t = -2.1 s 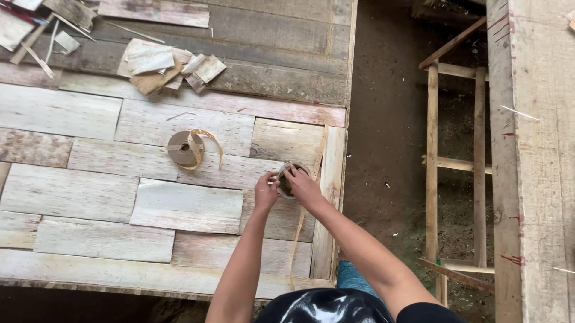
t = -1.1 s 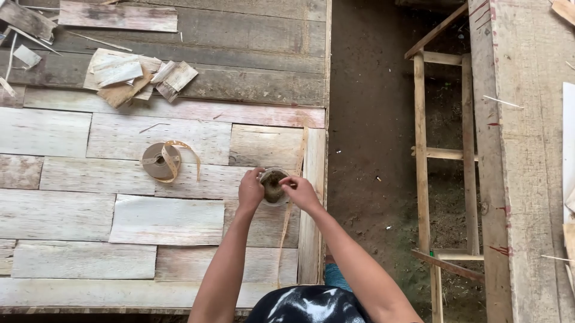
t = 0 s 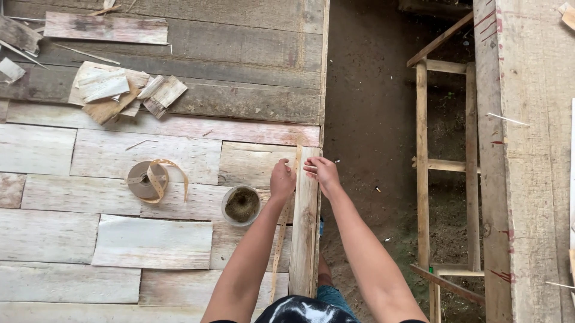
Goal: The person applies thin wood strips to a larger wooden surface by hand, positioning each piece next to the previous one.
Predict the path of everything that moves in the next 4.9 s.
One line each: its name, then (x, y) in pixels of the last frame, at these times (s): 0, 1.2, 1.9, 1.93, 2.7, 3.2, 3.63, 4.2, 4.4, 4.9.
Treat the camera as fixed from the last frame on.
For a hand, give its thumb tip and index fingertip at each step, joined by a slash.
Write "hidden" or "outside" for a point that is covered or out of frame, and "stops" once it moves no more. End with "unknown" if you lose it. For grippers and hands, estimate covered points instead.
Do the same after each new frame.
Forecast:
left hand: (291, 172)/(288, 162) (300, 174)/(290, 163) (299, 176)/(291, 167) (298, 176)/(290, 167) (282, 167)/(291, 159) (289, 169)/(300, 157) stops
right hand: (312, 159)/(307, 159) (298, 148)/(302, 153) (295, 154)/(299, 160) (296, 155)/(299, 161) (294, 164)/(297, 167) (294, 167)/(297, 169) (292, 174)/(293, 177) stops

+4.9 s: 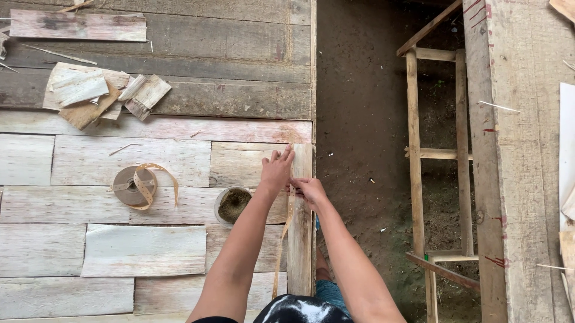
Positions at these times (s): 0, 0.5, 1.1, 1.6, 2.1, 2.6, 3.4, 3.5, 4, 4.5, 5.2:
left hand: (287, 168)/(294, 155) (287, 170)/(293, 156) (267, 177)/(279, 153) (218, 209)/(222, 192) (219, 212)/(224, 194) (242, 190)/(248, 179) (277, 174)/(291, 163) (279, 173)/(293, 164) (286, 182)/(290, 164) stops
right hand: (286, 178)/(288, 180) (283, 186)/(285, 188) (295, 190)/(295, 192) (243, 221)/(228, 201) (236, 208)/(233, 198) (293, 182)/(293, 180) (289, 172)/(294, 175) (287, 172)/(291, 176) (287, 175)/(289, 180) (286, 176)/(288, 180) (285, 193)/(289, 193)

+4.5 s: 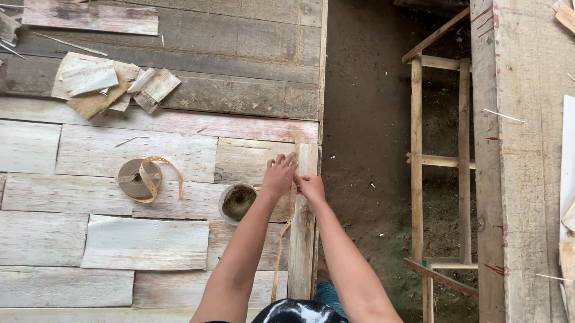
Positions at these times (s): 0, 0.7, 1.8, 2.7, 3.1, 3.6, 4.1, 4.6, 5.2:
small plastic cup with brown sponge: (237, 203) (237, 203) (237, 203) (237, 203) (237, 203) (237, 203) (244, 203) (240, 227) (244, 224)
cut strip of perforated paper tape: (292, 215) (290, 217) (291, 218) (291, 218) (291, 222) (290, 227) stops
left hand: (292, 176)/(295, 167) (293, 179)/(295, 163) (294, 185)/(296, 163) (297, 190)/(295, 163) (296, 191)/(296, 161) (281, 182)/(279, 164) (226, 206)/(226, 189) (225, 227)/(230, 215) (221, 231)/(232, 219)
right hand: (291, 175)/(292, 180) (289, 193)/(293, 193) (288, 206)/(294, 205) (293, 208)/(294, 206) (303, 217)/(301, 215) (321, 261)/(316, 262) (302, 253)/(300, 249) (237, 243)/(237, 227) (234, 233)/(239, 216)

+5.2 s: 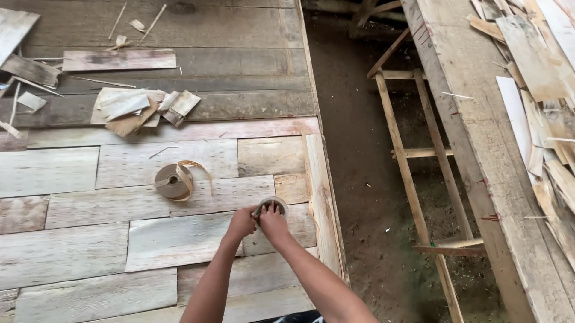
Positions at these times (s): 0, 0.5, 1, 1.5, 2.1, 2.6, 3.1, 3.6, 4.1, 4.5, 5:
small plastic cup with brown sponge: (271, 211) (264, 214) (266, 201) (261, 198) stops
left hand: (254, 218)/(261, 208) (254, 210)/(257, 206) (269, 187)/(270, 182) (297, 183)/(300, 179) (296, 184)/(307, 167) (302, 187)/(309, 173) (305, 190)/(309, 173) (307, 183)/(309, 172) (307, 188)/(310, 172) stops
right hand: (264, 222)/(265, 207) (266, 215)/(262, 216) (316, 178)/(314, 179) (307, 173)/(313, 173) (304, 177)/(308, 178) (307, 183)/(307, 187) (307, 189)/(308, 195) (304, 190)/(306, 194) (308, 194)/(307, 196) (309, 198)/(309, 200) (308, 201)/(309, 206)

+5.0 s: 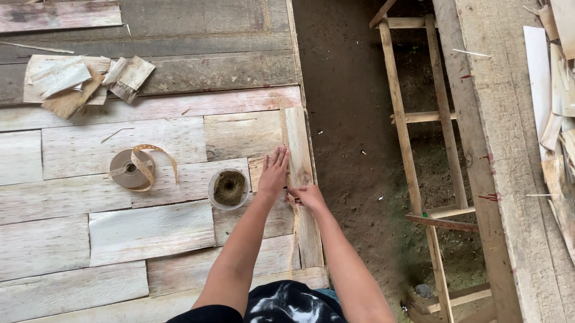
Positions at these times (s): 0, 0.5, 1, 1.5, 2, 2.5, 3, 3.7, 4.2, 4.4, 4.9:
small plastic cup with brown sponge: (228, 189) (228, 189) (228, 189) (228, 189) (228, 189) (245, 218) (241, 236) (246, 229) (246, 229) (246, 228) (232, 222)
left hand: (288, 172)/(289, 151) (287, 178)/(291, 164) (286, 184)/(290, 169) (284, 184)/(291, 170) (229, 184)/(223, 167) (230, 214)/(234, 201) (226, 236)/(231, 221) (223, 231)/(232, 222) (230, 225)/(231, 219) (228, 223)/(230, 216) (217, 213)/(215, 202)
right hand: (285, 189)/(288, 192) (286, 188)/(289, 193) (287, 192)/(289, 193) (295, 200)/(296, 201) (291, 201)/(289, 196) (242, 228)/(238, 213) (240, 244)/(242, 221) (238, 231)/(238, 238) (246, 244)/(243, 230) (247, 241)/(247, 239) (286, 189)/(284, 188)

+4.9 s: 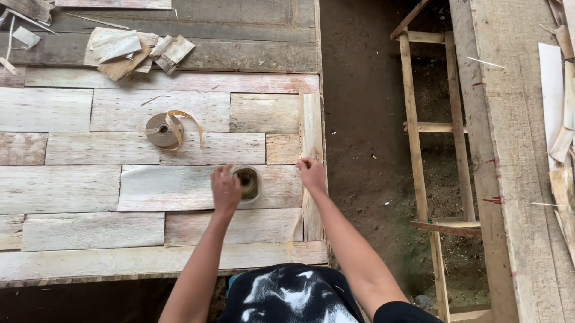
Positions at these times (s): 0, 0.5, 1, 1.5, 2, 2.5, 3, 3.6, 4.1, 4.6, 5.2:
left hand: (233, 176)/(233, 166) (285, 169)/(297, 154) (290, 174)/(303, 154) (291, 177)/(303, 161) (295, 177)/(303, 162) (295, 179)/(302, 164) (294, 179)/(302, 165) (296, 188)/(302, 169) (295, 195)/(301, 174) (298, 197)/(302, 179) (293, 196)/(304, 179)
right hand: (297, 163)/(295, 163) (295, 160)/(301, 162) (299, 163)/(298, 166) (298, 173)/(299, 175) (296, 186)/(298, 188) (298, 188)/(299, 190) (300, 194)/(300, 196) (300, 198)/(300, 199) (298, 201)/(298, 204) (301, 206)/(300, 206) (301, 209)/(302, 210)

